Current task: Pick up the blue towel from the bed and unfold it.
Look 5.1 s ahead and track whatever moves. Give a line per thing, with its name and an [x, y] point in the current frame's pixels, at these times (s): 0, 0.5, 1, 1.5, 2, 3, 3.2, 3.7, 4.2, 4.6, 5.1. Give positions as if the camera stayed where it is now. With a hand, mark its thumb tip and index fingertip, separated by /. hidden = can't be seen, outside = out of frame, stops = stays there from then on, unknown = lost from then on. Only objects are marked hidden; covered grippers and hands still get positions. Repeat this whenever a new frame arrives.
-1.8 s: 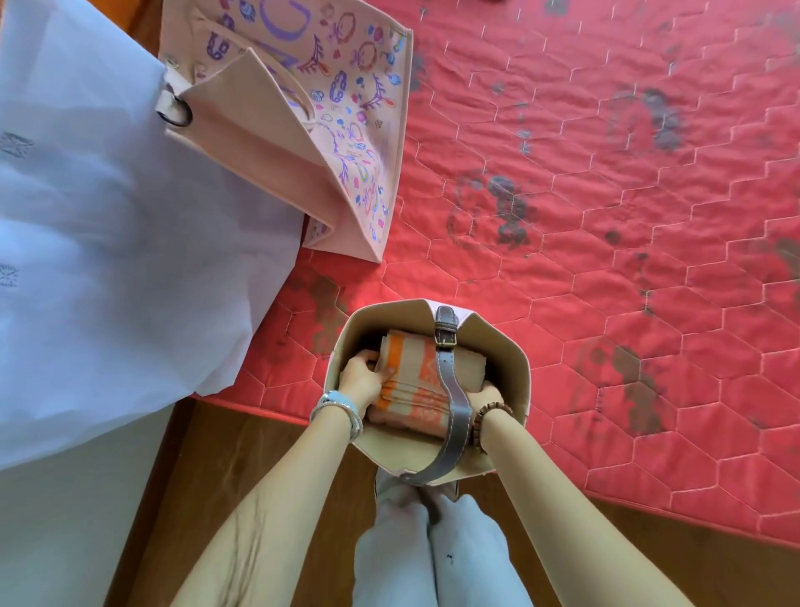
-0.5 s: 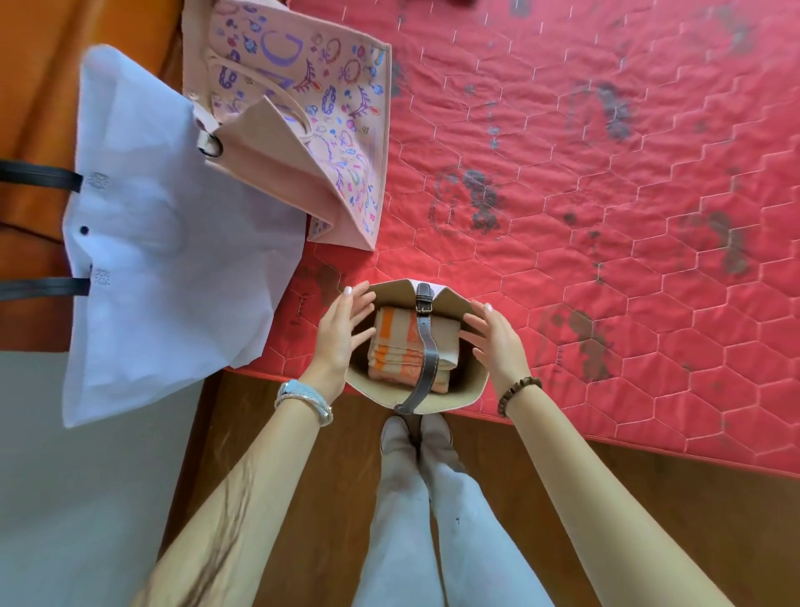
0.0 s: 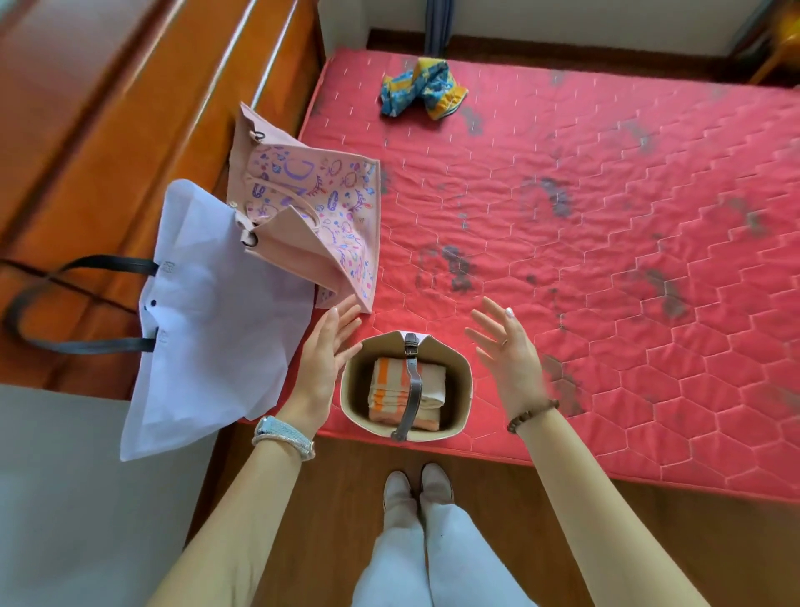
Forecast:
left hand: [335, 308]/[357, 296] [362, 290]/[391, 276] [506, 329]/[530, 309] outside outside outside outside outside outside outside outside
right hand: [505, 309]/[482, 300] [603, 327]/[566, 305] [793, 462]/[736, 413] outside outside unknown

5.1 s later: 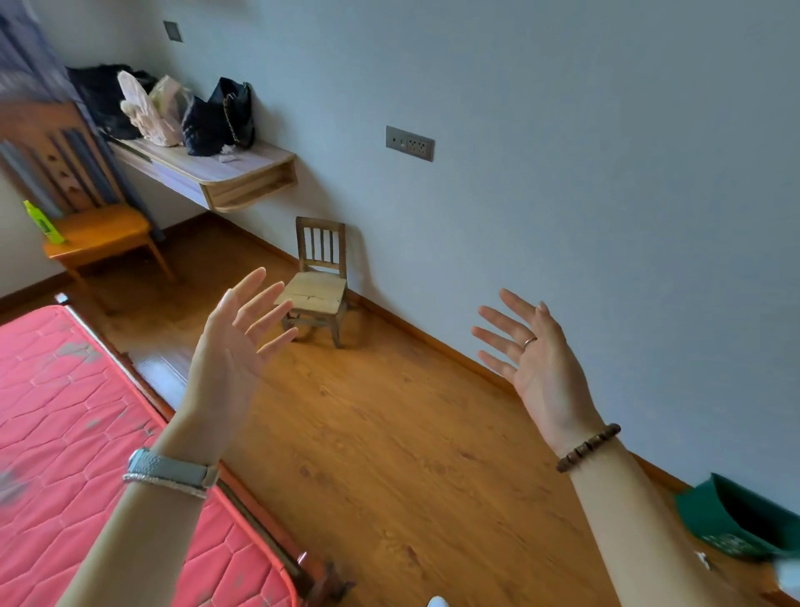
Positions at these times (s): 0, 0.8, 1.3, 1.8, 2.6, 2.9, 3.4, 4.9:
left hand: [236, 291]/[265, 265] [188, 244]/[202, 229] [84, 219]/[94, 216] [30, 197]/[37, 192] outside outside outside outside
right hand: [537, 303]/[498, 291] [383, 189]/[362, 192] [273, 160]/[255, 166] [186, 137]/[168, 146] [99, 108]/[92, 125] [43, 97]/[35, 109] [19, 99]/[9, 106] outside

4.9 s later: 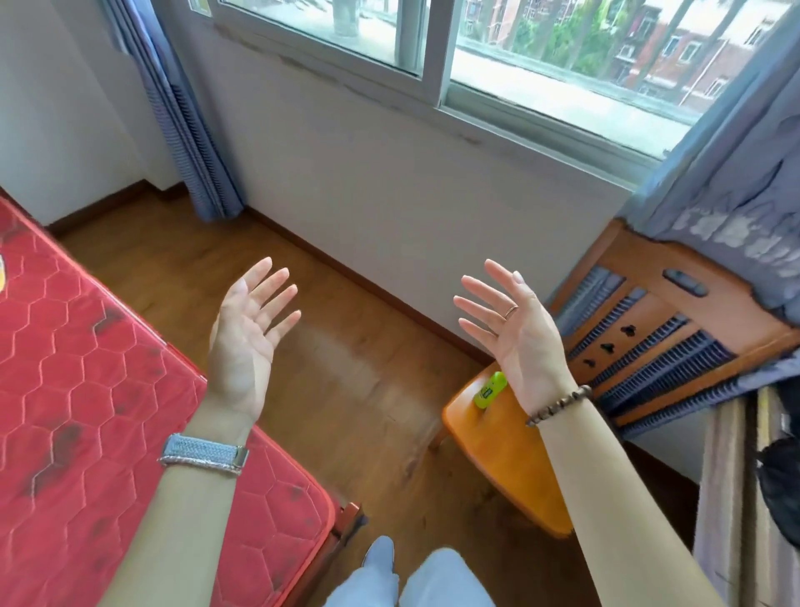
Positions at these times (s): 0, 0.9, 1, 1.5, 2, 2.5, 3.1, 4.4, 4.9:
left hand: [243, 282]/[268, 260] [224, 203]/[233, 189] [205, 200]/[215, 185] [92, 151]/[109, 142] [9, 112]/[26, 109] outside outside outside outside
right hand: [512, 273]/[485, 262] [398, 131]/[377, 136] [377, 128]/[357, 134] [256, 86]/[240, 95] [167, 49]/[152, 60] outside/[98, 12] outside outside outside

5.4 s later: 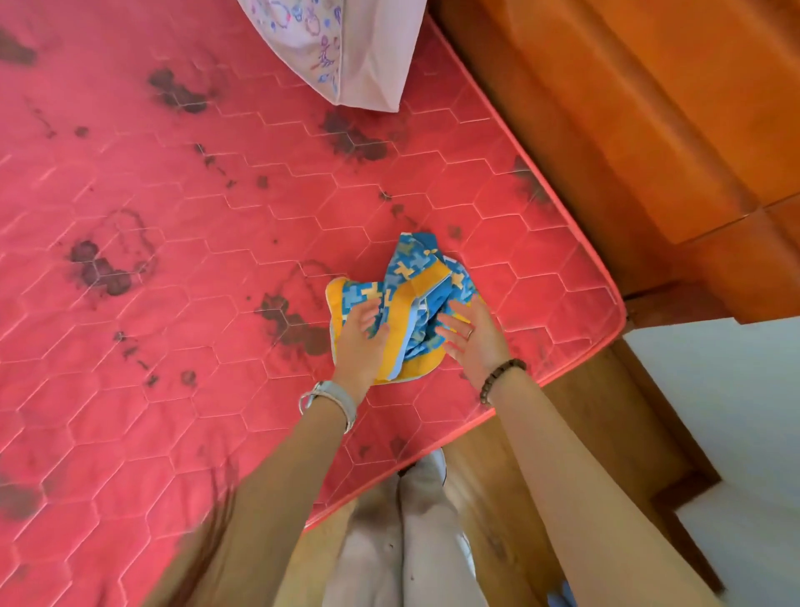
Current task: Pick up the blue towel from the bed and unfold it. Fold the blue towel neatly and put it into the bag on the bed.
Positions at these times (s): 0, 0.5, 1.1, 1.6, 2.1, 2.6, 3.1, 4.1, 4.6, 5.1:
blue patterned towel with yellow border: [405, 309] [404, 307] [398, 313] [351, 290] [133, 104] [268, 279] [297, 310] [304, 304] [317, 337] [310, 329]
left hand: [385, 326]/[382, 305] [398, 330]/[385, 295] [363, 346]/[380, 315] [277, 327]/[260, 311] outside [193, 427]/[216, 389] [266, 484]/[284, 456] [255, 454]/[239, 460] [251, 506]/[266, 477] [235, 462]/[232, 456]
right hand: [468, 297]/[445, 304] [417, 293]/[394, 303] [407, 274]/[409, 279] [303, 170]/[291, 172] outside [354, 291]/[349, 288] [412, 372]/[406, 371] [416, 364]/[422, 365] [442, 395]/[420, 389] [400, 364]/[404, 359]

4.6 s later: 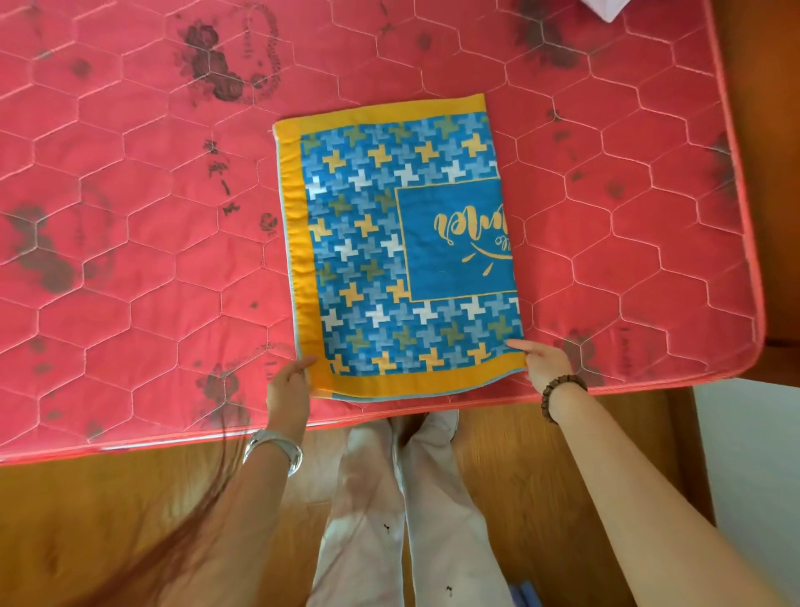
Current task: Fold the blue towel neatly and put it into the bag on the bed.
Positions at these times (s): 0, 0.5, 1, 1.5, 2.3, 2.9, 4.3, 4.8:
blue patterned towel with yellow border: [400, 248] [398, 234] [393, 208] [392, 205] [395, 208] [391, 210] [400, 243] [400, 220]
left hand: [293, 381]/[315, 360] [297, 330]/[293, 322] [287, 249]/[285, 259] [284, 245]/[280, 257] [366, 263]/[346, 228] [317, 258]/[312, 231] [296, 294]/[289, 305] [279, 199]/[278, 224]
right hand: [539, 358]/[512, 342] [517, 304]/[519, 301] [513, 230]/[514, 239] [505, 212]/[505, 225] [426, 257]/[432, 220] [482, 244]/[484, 222] [526, 267]/[527, 269] [507, 168]/[516, 176]

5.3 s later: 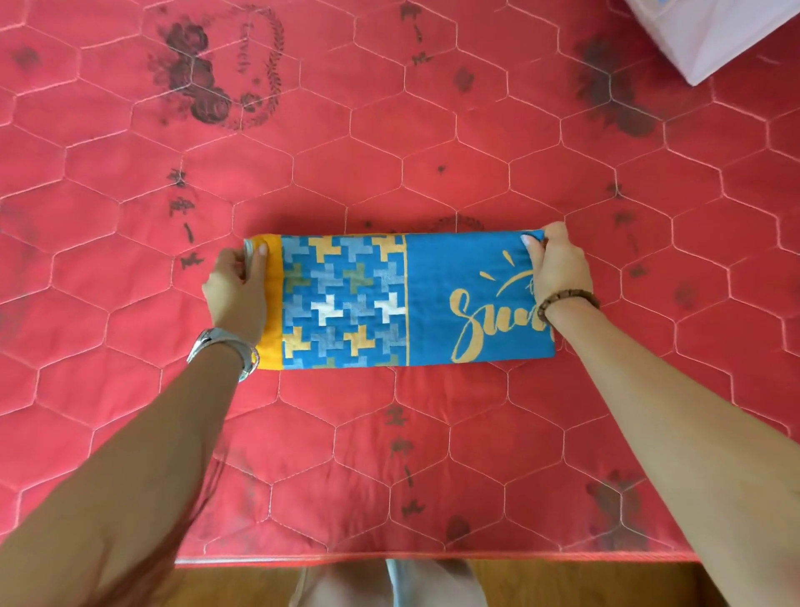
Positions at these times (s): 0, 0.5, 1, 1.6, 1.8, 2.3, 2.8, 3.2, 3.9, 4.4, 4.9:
blue patterned towel with yellow border: [402, 300] [400, 301] [399, 301] [400, 301] [398, 300] [396, 300] [440, 299] [448, 299] [448, 299] [446, 301] [450, 296]
left hand: [257, 246]/[254, 264] [379, 295]/[382, 252] [331, 294]/[320, 249] [266, 300]/[255, 257] [258, 313]/[246, 299] [287, 328]/[288, 285] [362, 300]/[374, 258] [391, 289]/[390, 241] [383, 305]/[357, 255] [386, 315]/[372, 280] [436, 303]/[432, 256]
right hand: [531, 233]/[546, 243] [406, 293]/[403, 252] [463, 289]/[479, 243] [464, 288]/[482, 251] [361, 307]/[364, 274] [307, 282]/[330, 256] [396, 269]/[401, 269] [412, 274]/[437, 242] [417, 285]/[420, 239] [401, 297]/[419, 280] [448, 258]/[429, 279]

